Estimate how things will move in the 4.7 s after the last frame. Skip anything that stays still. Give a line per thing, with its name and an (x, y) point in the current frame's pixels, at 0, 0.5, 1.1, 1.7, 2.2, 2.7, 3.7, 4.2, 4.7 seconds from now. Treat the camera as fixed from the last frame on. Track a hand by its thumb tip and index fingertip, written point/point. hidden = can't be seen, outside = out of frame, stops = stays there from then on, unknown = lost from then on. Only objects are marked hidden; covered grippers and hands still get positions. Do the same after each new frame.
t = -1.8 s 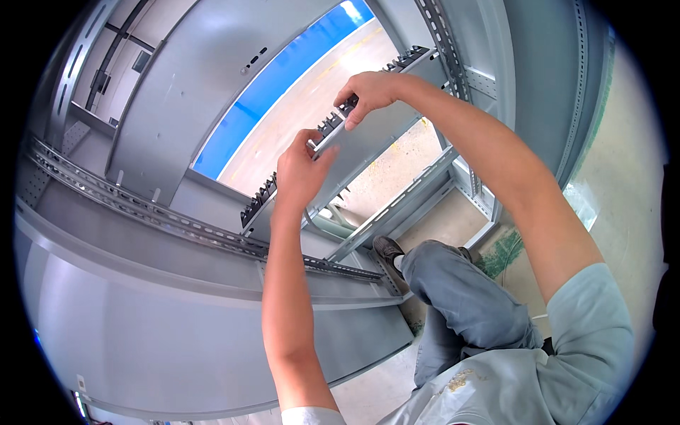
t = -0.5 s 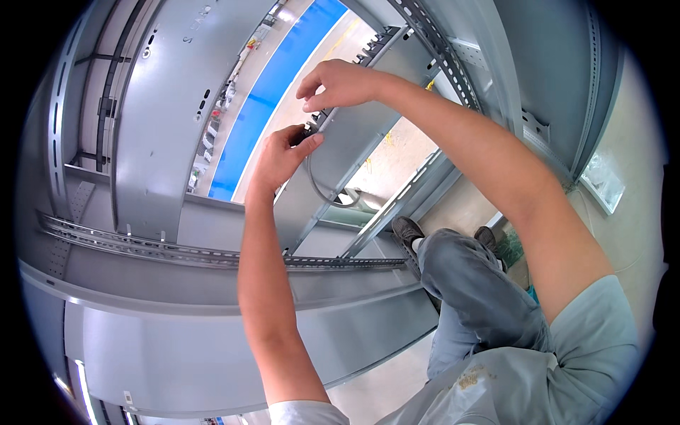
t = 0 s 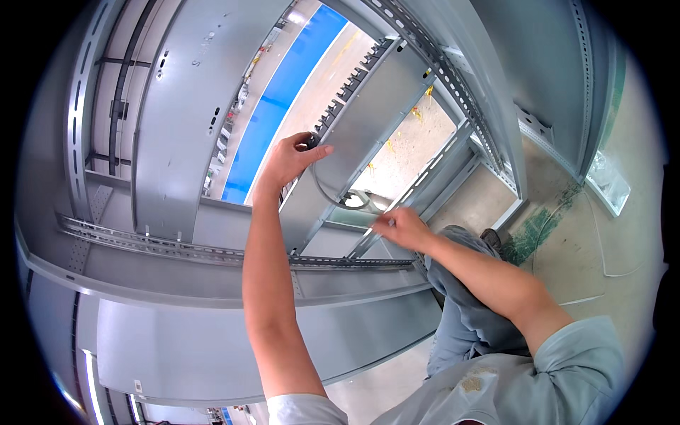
gray flexible edge trim strip: (317, 147) (315, 151) (312, 161) (317, 159) (316, 160) (310, 165) (306, 171) (307, 170) (303, 176)
left hand: (330, 151)/(307, 140) (328, 156)/(315, 144) (321, 158)/(311, 138) (327, 153)/(316, 135) (322, 158)/(306, 141) (323, 161)/(306, 144) (317, 165)/(304, 146) (317, 164)/(302, 144) (313, 169)/(298, 151)
right hand: (370, 225)/(374, 225) (391, 257)/(397, 252) (410, 253)/(416, 248) (391, 264)/(398, 259) (397, 255)/(403, 248) (393, 263)/(399, 257) stops

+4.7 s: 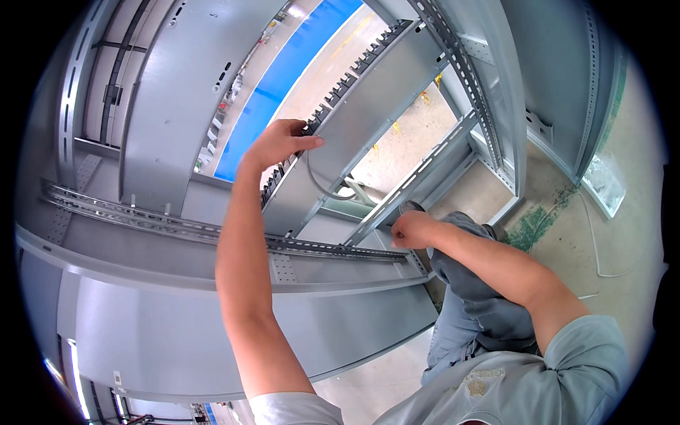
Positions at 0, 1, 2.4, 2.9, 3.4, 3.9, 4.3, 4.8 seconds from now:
gray flexible edge trim strip: (308, 149) (309, 153) (304, 158) (303, 160) (301, 164) (302, 165) (302, 164) (296, 167)
left hand: (321, 141)/(304, 125) (320, 144)/(303, 134) (315, 148)/(295, 137) (315, 148)/(299, 134) (314, 152)/(295, 140) (316, 154)/(295, 142) (312, 154)/(293, 138) (307, 156)/(292, 140)

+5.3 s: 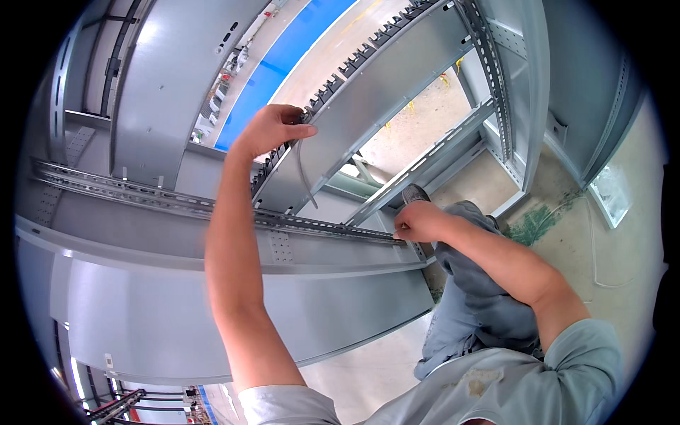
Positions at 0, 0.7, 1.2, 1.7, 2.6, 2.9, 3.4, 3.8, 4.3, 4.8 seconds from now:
gray flexible edge trim strip: (299, 141) (296, 143) (293, 145) (292, 147) (293, 152) stops
left hand: (315, 129)/(299, 112) (310, 132)/(295, 115) (309, 132)/(297, 116) (305, 133)/(292, 119) (308, 140)/(290, 119) (302, 140)/(291, 121) (301, 141)/(291, 119) (304, 143)/(286, 124) (304, 144)/(291, 129) (301, 144)/(287, 124)

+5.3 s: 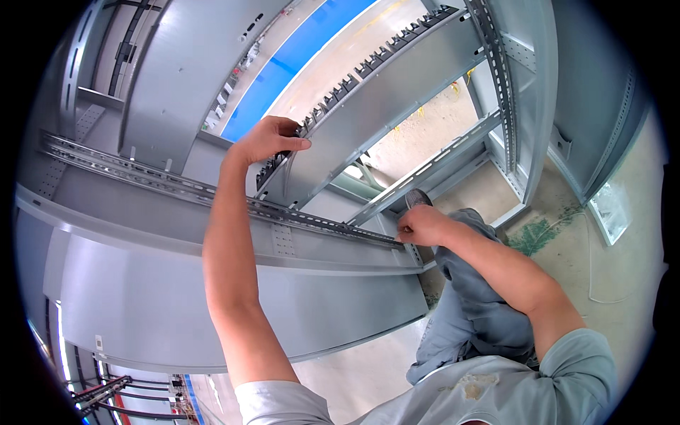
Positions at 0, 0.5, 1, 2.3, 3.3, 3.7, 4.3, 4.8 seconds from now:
gray flexible edge trim strip: (293, 153) (296, 153) (290, 156) (284, 164) (283, 164) (287, 164) (300, 151) (305, 146)
left hand: (308, 142)/(297, 129) (312, 141)/(299, 125) (307, 146)/(292, 131) (300, 152)/(288, 139) (301, 154)/(286, 138) (306, 152)/(290, 146) (313, 142)/(297, 130) (293, 165)/(314, 171)
right hand: (401, 238)/(406, 233) (402, 236)/(408, 230) (404, 232)/(411, 227) (402, 238)/(408, 233) (404, 234)/(409, 228) (403, 238)/(408, 232) (399, 230)/(406, 225) (315, 147)/(304, 118)

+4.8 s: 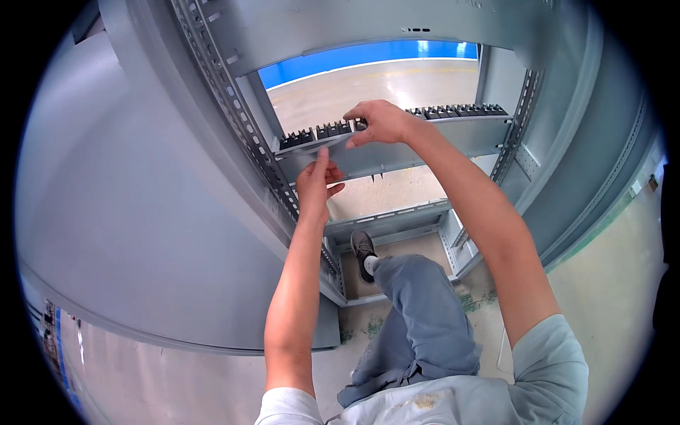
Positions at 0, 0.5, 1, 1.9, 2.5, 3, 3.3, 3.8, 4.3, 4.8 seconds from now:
gray flexible edge trim strip: (340, 139) (334, 140) (334, 141) (329, 141) (325, 142) (322, 143) (321, 143) (322, 142) (317, 144) (316, 144)
left hand: (323, 148)/(333, 165) (317, 142)/(328, 151) (316, 144)/(330, 151) (218, 138)/(170, 138) (220, 134)/(193, 134) stops
right hand: (350, 145)/(348, 116) (344, 144)/(346, 120) (346, 143)/(347, 125) (339, 146)/(347, 127) (335, 145)/(349, 127) (332, 148)/(334, 119) (331, 146)/(338, 120) (329, 145)/(337, 121) (324, 150)/(330, 121) (322, 148)/(331, 124)

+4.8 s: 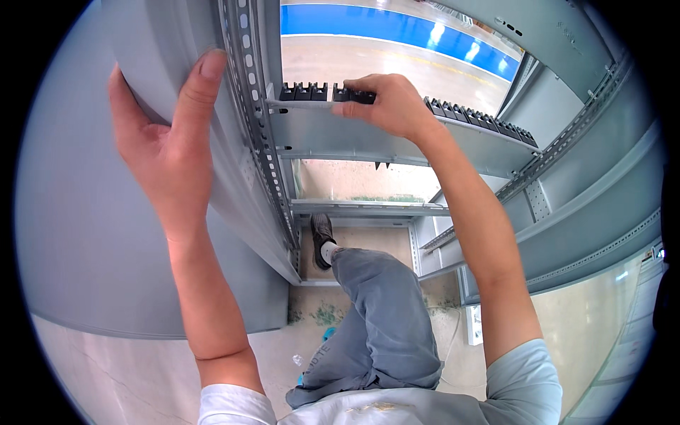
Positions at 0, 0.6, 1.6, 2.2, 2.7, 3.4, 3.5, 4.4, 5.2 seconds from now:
gray flexible edge trim strip: (327, 105) (321, 104) (312, 104) (314, 104) (315, 104) (306, 105) (306, 105) (300, 104) (296, 105)
right hand: (336, 113)/(352, 87) (330, 114)/(345, 81) (320, 110)/(340, 89) (319, 116)/(331, 81) (321, 113)/(333, 84) (312, 117)/(331, 89) (312, 116)/(331, 90) (305, 112)/(326, 84) (300, 110)/(318, 97)

